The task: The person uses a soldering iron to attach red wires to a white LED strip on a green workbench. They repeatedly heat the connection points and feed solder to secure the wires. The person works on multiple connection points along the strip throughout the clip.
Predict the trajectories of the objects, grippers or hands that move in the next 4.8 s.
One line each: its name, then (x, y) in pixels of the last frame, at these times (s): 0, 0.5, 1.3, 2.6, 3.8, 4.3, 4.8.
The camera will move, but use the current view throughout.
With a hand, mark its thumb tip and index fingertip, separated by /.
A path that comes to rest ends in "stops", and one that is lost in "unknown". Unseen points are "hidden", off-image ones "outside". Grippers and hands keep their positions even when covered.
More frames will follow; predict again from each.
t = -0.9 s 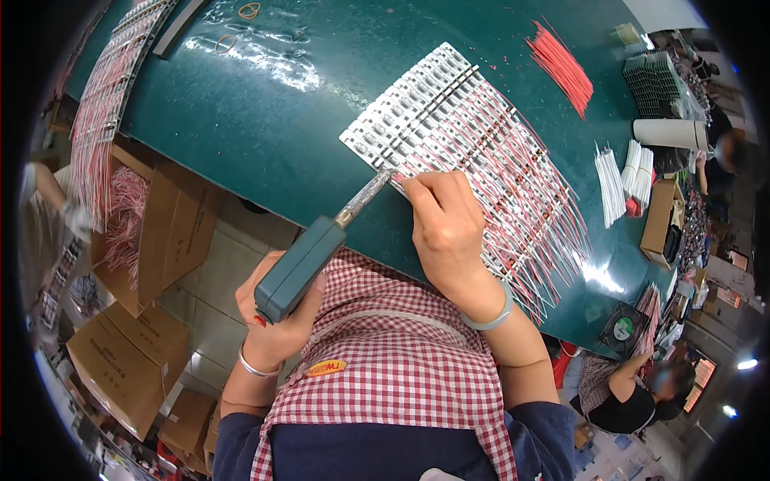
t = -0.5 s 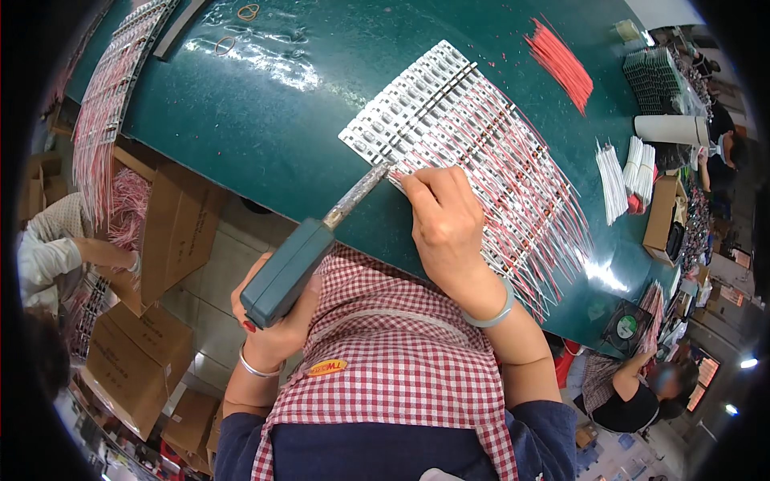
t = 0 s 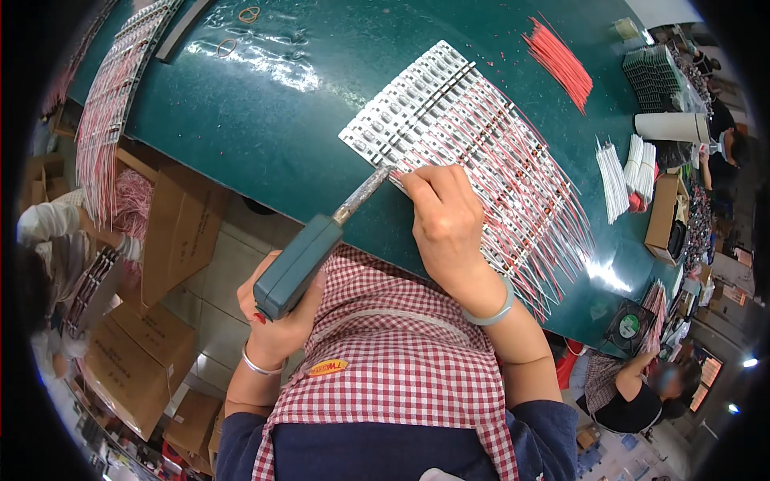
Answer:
dark green soldering iron: (314, 242) (310, 242) (312, 241) (179, 41) (216, 26) (224, 19) (225, 20)
single thin red wire: hidden hidden hidden (439, 159) (414, 58) (523, 44) hidden
left hand: (320, 276)/(311, 260) (317, 277)/(307, 262) (319, 274)/(310, 258) (198, 37)/(203, 36) (217, 31)/(242, 30) (216, 38)/(226, 70) (244, 71)/(241, 83)
right hand: (415, 194)/(410, 179) (416, 193)/(410, 178) (413, 191)/(411, 180) (454, 167)/(450, 163) (429, 65)/(421, 58) (531, 51)/(528, 48) (514, 96)/(526, 91)

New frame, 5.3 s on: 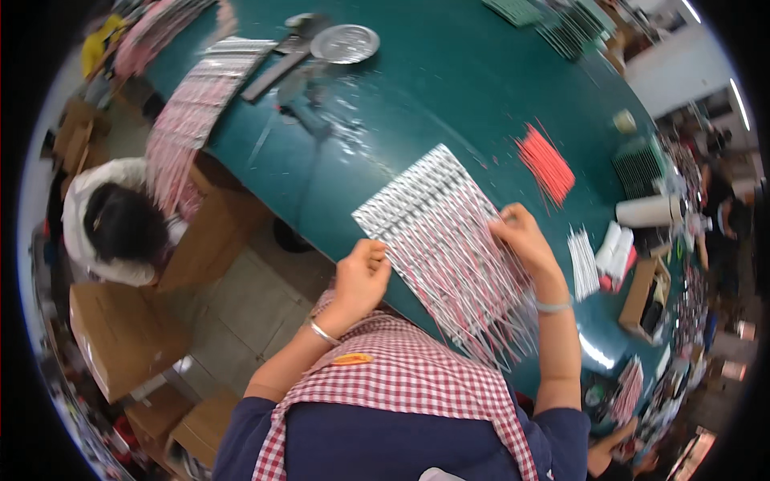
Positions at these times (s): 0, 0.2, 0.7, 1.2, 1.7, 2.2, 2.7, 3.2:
white LED strip panel with red and white wires: (448, 244) (451, 234) (235, 98) (198, 114) (210, 91) stops
left hand: (387, 258)/(381, 246) (373, 247)/(374, 239) (364, 233)/(361, 227) (370, 238)/(366, 228) (363, 239)/(364, 229) (420, 214)/(437, 202) (498, 269)/(517, 260) (470, 275)/(482, 265)
right hand: (490, 226)/(497, 220) (506, 212)/(505, 201) (286, 37)/(282, 34) (234, 69)/(234, 70) (419, 163)/(416, 148) (556, 438)/(573, 430) (514, 450)/(520, 445) (635, 338)/(644, 339)

